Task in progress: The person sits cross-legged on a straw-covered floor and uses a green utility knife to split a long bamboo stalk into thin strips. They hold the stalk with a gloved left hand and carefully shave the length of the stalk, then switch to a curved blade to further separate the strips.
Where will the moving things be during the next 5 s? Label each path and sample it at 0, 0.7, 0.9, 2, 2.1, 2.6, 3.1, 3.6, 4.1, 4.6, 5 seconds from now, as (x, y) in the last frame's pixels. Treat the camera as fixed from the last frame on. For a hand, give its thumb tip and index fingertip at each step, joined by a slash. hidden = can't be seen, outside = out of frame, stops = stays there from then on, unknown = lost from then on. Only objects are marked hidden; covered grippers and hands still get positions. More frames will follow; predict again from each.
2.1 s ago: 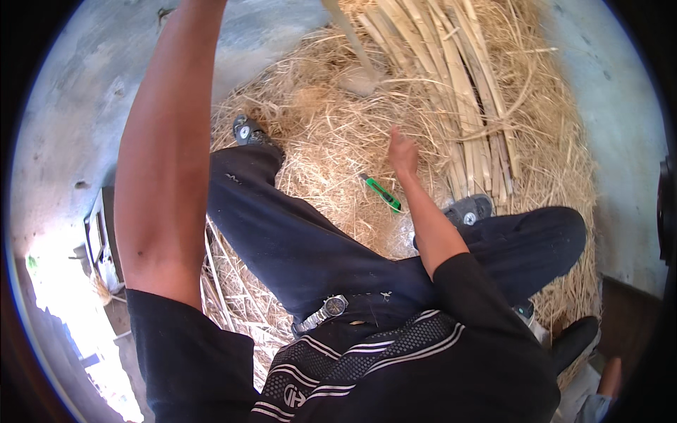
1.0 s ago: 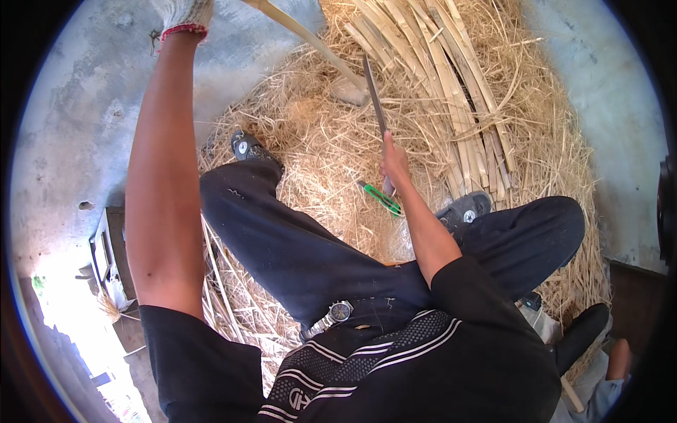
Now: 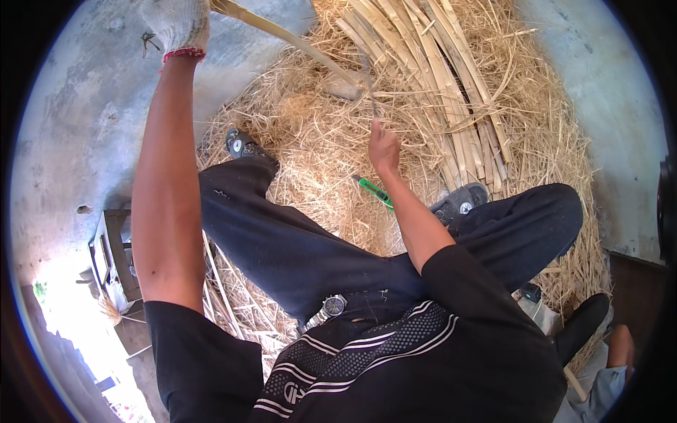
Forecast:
long bamboo strip: (249, 17) (230, 0) (237, 12) (257, 24) (271, 24) (268, 22) (269, 22) (258, 20) (259, 22) (252, 10) (258, 4)
machete with wooden handle: (373, 104) (367, 115) (361, 88) (368, 69) (372, 85) (363, 92) (374, 118) (358, 97) (349, 106) (363, 109) (356, 113)
right hand: (372, 122)/(377, 140) (371, 127)/(377, 148) (363, 116)/(370, 136) (376, 91)/(375, 123) (372, 108)/(380, 132) (374, 96)/(385, 126) (383, 136)/(380, 157) (363, 117)/(367, 145) (353, 121)/(357, 147) (363, 117)/(370, 138) (359, 129)/(363, 146)

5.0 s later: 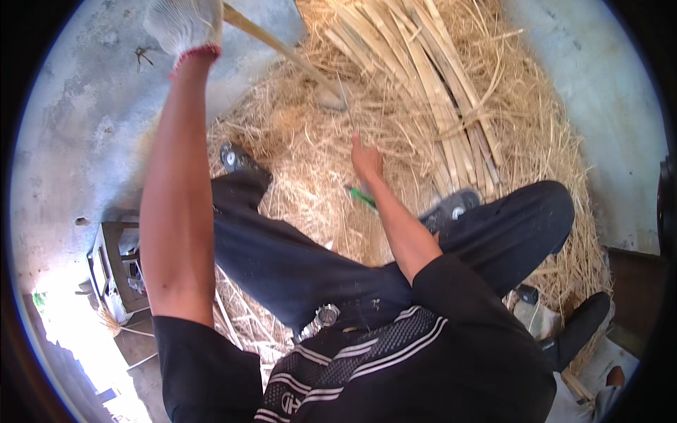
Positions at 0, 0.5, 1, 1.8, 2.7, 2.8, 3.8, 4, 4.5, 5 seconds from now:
long bamboo strip: (245, 25) (243, 34) (222, 41) (212, 53) (258, 102) (263, 109) (265, 165) (265, 165) (265, 165) hidden
machete with wooden handle: (351, 122) (346, 115) (364, 132) (364, 138) (365, 125) (360, 124) (269, 73) (248, 81) (274, 118) (308, 127)
green utility knife: (363, 198) (363, 198) (363, 198) (363, 198) (363, 198) (363, 198) (373, 199) (373, 194) (382, 118) (324, 115)
left hand: outside outside/(191, 2) (167, 7)/(176, 17) (154, 22)/(163, 27) (254, 48)/(240, 53) (259, 52)/(245, 59) (276, 69)/(295, 85) (253, 69)/(280, 89) (286, 95)/(291, 112) (331, 90)/(332, 107)
right hand: (354, 137)/(359, 154) (348, 134)/(354, 152) (365, 141)/(374, 159) (367, 151)/(375, 170) (380, 144)/(379, 167) (377, 143)/(375, 168) (360, 192)/(374, 188) (381, 208)/(387, 198) (385, 130)/(393, 126) (337, 115)/(335, 134)

